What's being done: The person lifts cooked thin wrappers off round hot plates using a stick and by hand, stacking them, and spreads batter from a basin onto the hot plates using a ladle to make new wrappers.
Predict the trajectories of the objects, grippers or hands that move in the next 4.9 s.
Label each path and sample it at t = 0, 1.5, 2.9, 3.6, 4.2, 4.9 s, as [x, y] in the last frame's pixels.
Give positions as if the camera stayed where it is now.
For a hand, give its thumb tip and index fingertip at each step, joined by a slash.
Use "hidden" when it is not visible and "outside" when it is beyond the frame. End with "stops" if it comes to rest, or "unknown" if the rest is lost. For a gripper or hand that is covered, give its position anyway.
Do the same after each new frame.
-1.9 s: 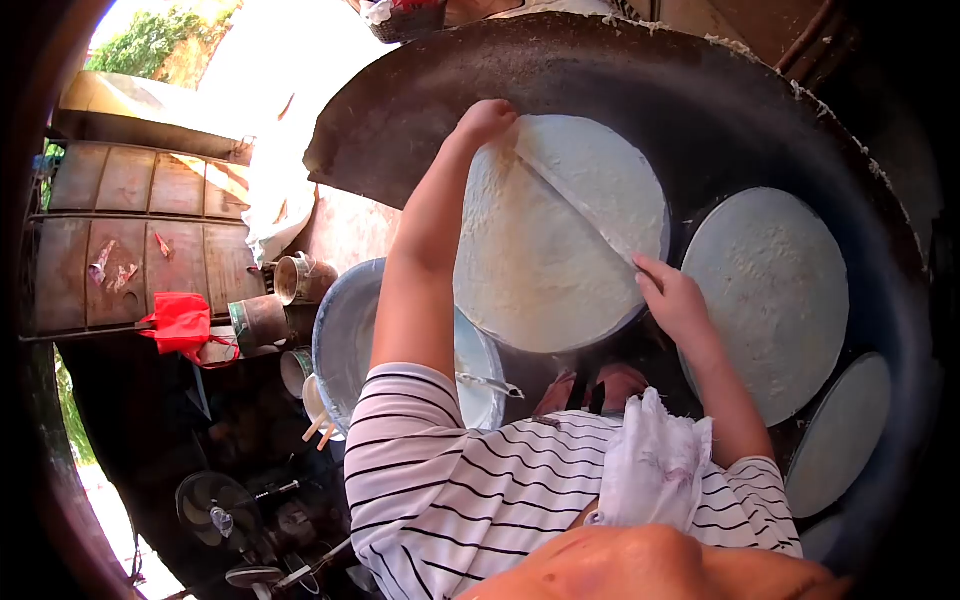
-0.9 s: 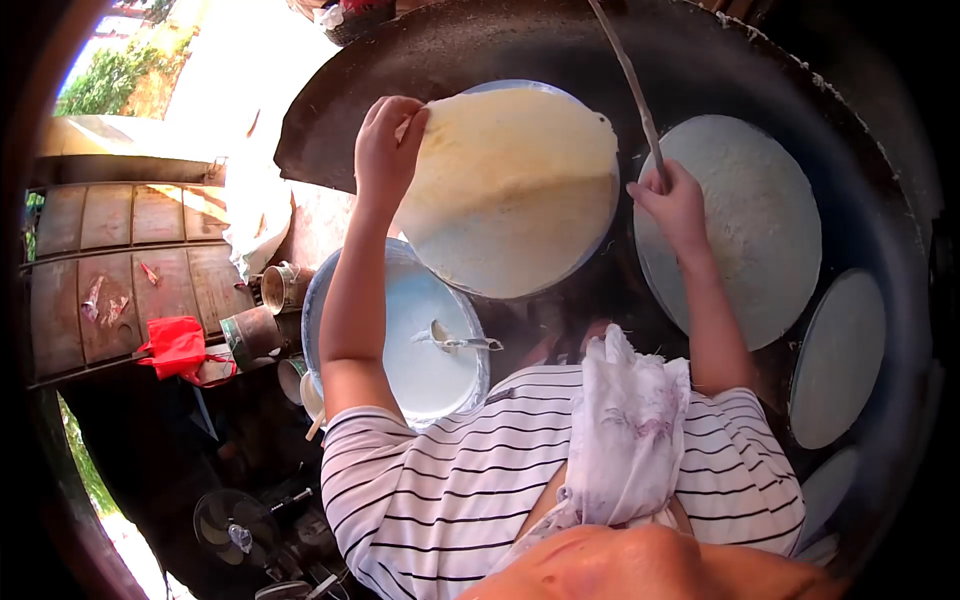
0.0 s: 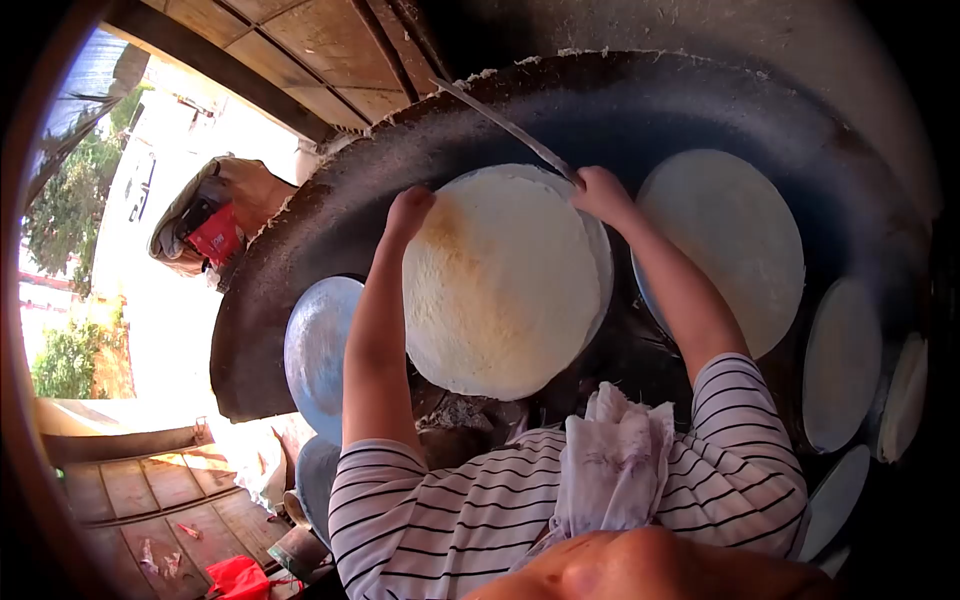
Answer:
long flat spreading stick: [510, 129] [820, 401] outside outside outside hidden
thin round cooked wrapper: [501, 285] [700, 551] outside outside stops
thin round cooked wrapper: [518, 273] [602, 465] [811, 585] hidden hidden hidden
left hand: [434, 192]/[432, 193] [539, 580]/[523, 573] [815, 579]/[820, 578] [779, 592]/[784, 586] unknown
right hand: [574, 197]/[584, 186] [716, 454]/[736, 451] outside outside outside unknown

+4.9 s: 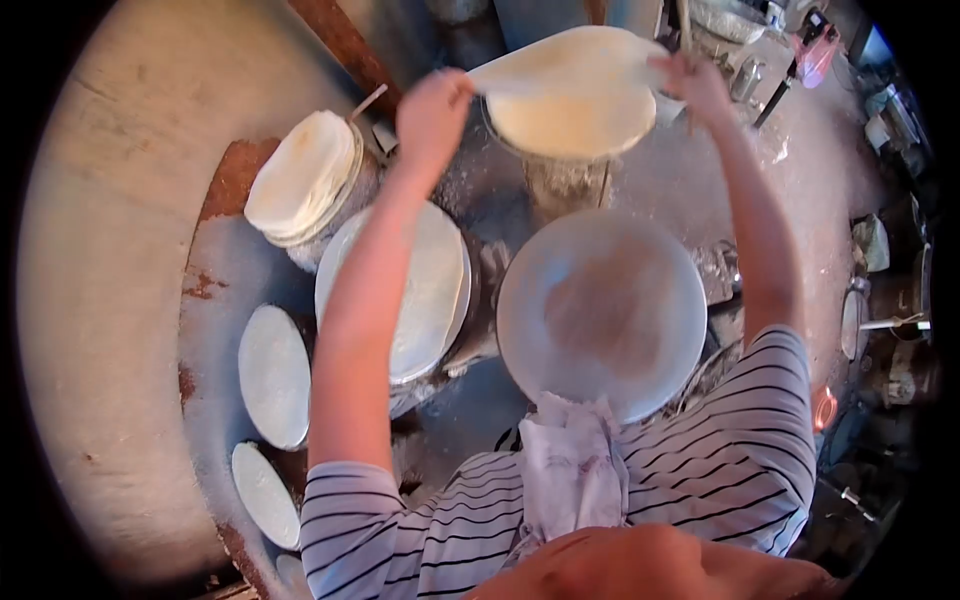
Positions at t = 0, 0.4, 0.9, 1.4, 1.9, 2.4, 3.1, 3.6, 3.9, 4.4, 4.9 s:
long flat spreading stick: [686, 33] [646, 48] [374, 260] outside outside outside outside hidden outside [339, 598] [318, 568]
metal ladle: hidden hidden hidden outside outside outside hidden hidden outside outside [294, 595]
thin round cooked wrapper: [570, 63] [562, 94] [491, 195] hidden hidden hidden hidden hidden hidden hidden hidden
left hand: [470, 91]/[467, 84] [508, 139]/[507, 124] [420, 507]/[398, 502] outside outside outside unknown
right hand: [666, 58]/[661, 62] [648, 120]/[636, 107] [463, 337]/[456, 341] outside outside outside outside unknown

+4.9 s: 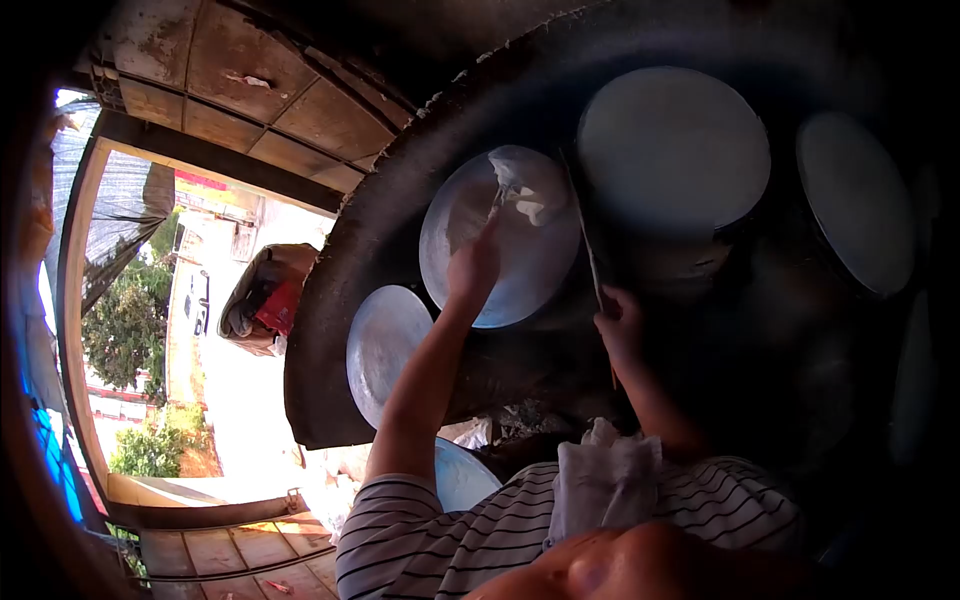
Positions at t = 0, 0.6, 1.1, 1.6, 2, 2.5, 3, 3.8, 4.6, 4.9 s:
long flat spreading stick: [588, 255] [519, 204] [533, 202] [481, 198] [498, 158] [475, 171] [461, 242] [518, 240] [486, 329] [543, 250]
metal ladle: [495, 210] [461, 203] [426, 242] [421, 294] [424, 299] [431, 319] [446, 334] [383, 368] [365, 445] [393, 398]
left hand: [492, 241]/[495, 212] [466, 222]/[463, 200] [434, 265]/[428, 244] [421, 300]/[425, 285] [428, 316]/[427, 313] [448, 326]/[428, 317] [468, 334]/[442, 338] [394, 393]/[413, 417] [384, 465]/[361, 438] [414, 422]/[390, 393]
right hand: [597, 314]/[602, 289] [537, 258]/[534, 239] [563, 257]/[556, 243] [522, 226]/[511, 224] [545, 173]/[536, 175] [523, 172]/[511, 171] [516, 213]/[496, 218] [596, 276]/[580, 265] [519, 368]/[521, 353] [574, 288]/[574, 275]

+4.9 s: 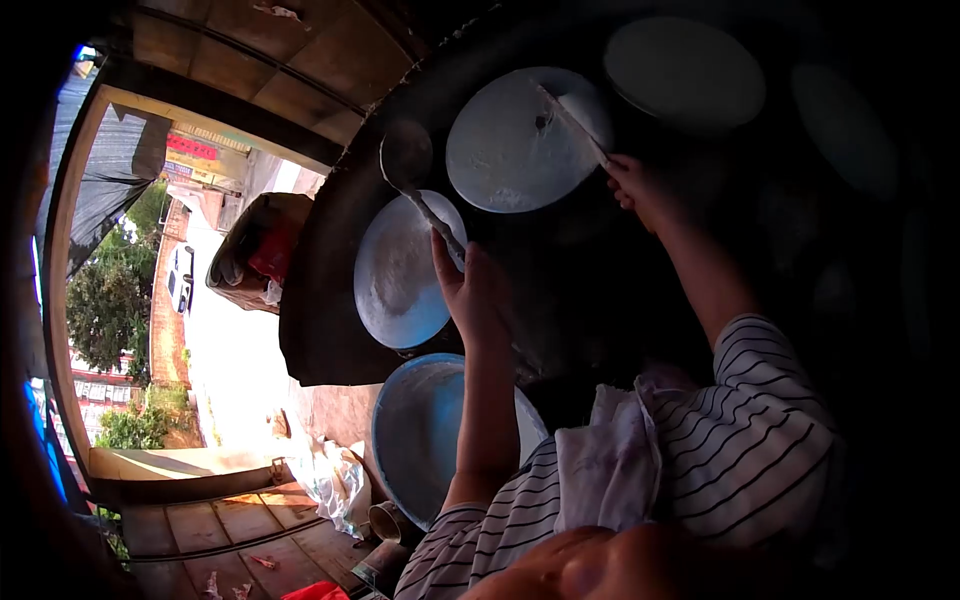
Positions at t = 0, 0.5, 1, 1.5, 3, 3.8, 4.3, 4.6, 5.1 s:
long flat spreading stick: [581, 130] [585, 125] [597, 124] [535, 133] [418, 212] [395, 221] [377, 229] [389, 264] [380, 257]
metal ladle: [444, 234] [549, 101] [530, 113] [541, 155] [375, 272] [350, 332] [350, 328] [356, 341] [343, 327]
left hand: [474, 249]/[439, 232] [548, 115]/[549, 94] [528, 106]/[525, 116] [530, 149]/[529, 165] [384, 275]/[368, 267] [353, 334]/[357, 344] [357, 331]/[358, 331] [367, 332]/[351, 338] [354, 329]/[344, 326]
right hand: [611, 163]/[607, 158] [625, 147]/[615, 137] [635, 138]/[631, 139] [605, 177]/[595, 154] [455, 238]/[447, 234] [434, 216]/[424, 217] [415, 211]/[406, 212] [427, 228]/[421, 233] [425, 225]/[413, 232]

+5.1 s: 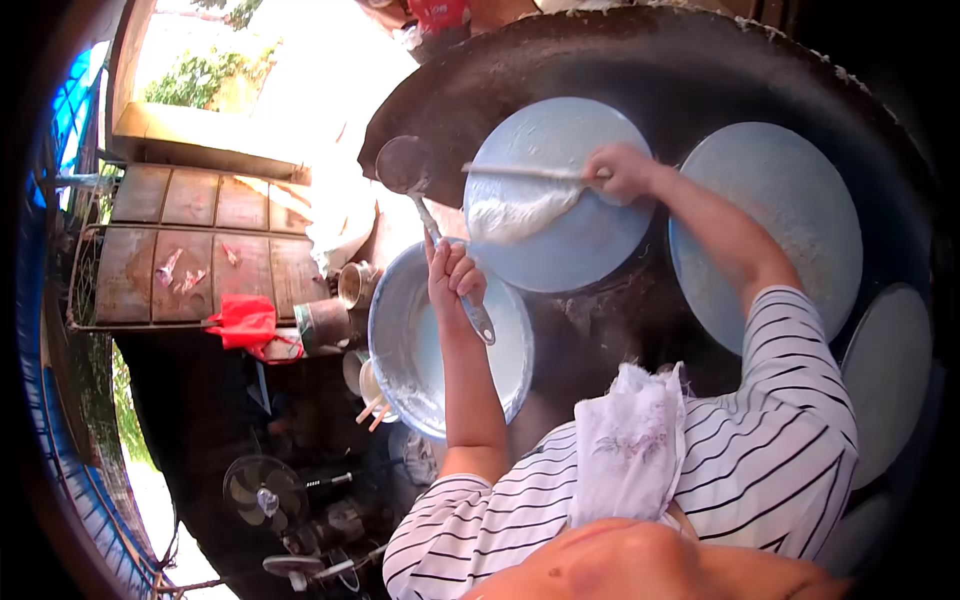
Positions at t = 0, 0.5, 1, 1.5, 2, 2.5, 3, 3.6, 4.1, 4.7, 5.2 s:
long flat spreading stick: [537, 172] [571, 297] [491, 308] [540, 316] [594, 288] [614, 236] [617, 260] [565, 335] outside outside outside
metal ladle: [434, 232] [405, 274] [316, 358] [340, 358] [409, 325] [530, 253] [539, 235] [479, 381] outside outside outside
left hand: [442, 251]/[436, 228] [406, 282]/[413, 313] [328, 377]/[312, 343] [357, 384]/[340, 346] [430, 360]/[409, 305] [532, 279]/[534, 230] [546, 219]/[528, 242] [478, 369]/[461, 394] outside outside outside
right hand: [612, 191]/[593, 184] [661, 337]/[638, 327] [489, 335]/[496, 323] [537, 346]/[546, 329] [606, 343]/[609, 323] [644, 298]/[645, 275] [638, 297]/[641, 293] [571, 360]/[579, 341] outside outside outside

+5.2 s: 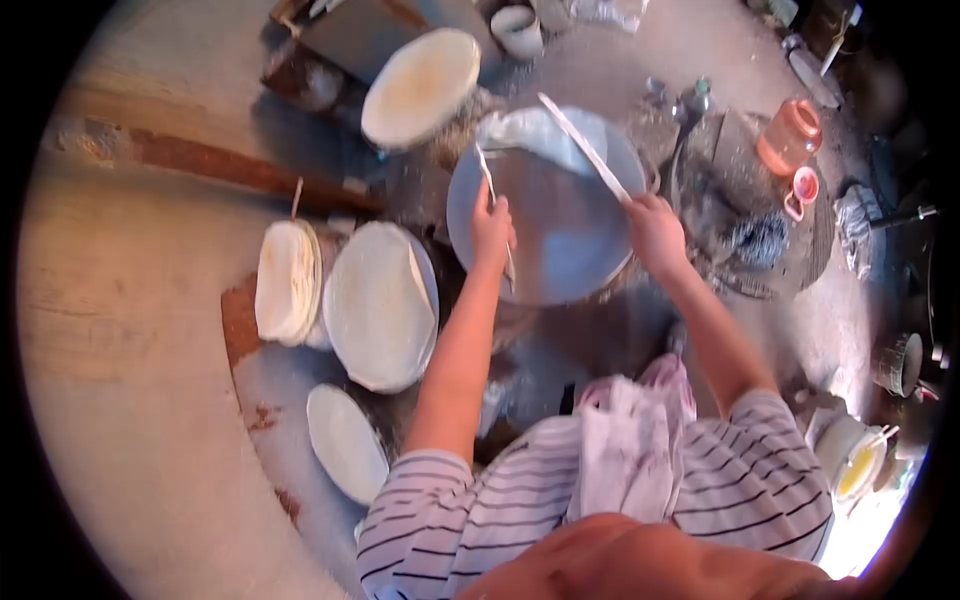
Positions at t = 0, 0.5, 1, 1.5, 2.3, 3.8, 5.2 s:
long flat spreading stick: [590, 153] [540, 150] [529, 128] [508, 198] [618, 161] [641, 235] [586, 148]
metal ladle: [492, 202] [476, 239] [526, 287] [571, 296] [584, 365] [500, 431] [559, 265]
left hand: [505, 199]/[490, 179] [499, 256]/[476, 241] [553, 297]/[517, 287] [607, 331]/[574, 312] [616, 378]/[579, 364] [544, 454]/[494, 426] [559, 265]/[550, 255]
right hand: [636, 222]/[623, 206] [602, 184]/[585, 179] [590, 135]/[569, 137] [575, 165]/[562, 172] [670, 138]/[653, 141] [682, 267]/[668, 256] [650, 172]/[631, 162]

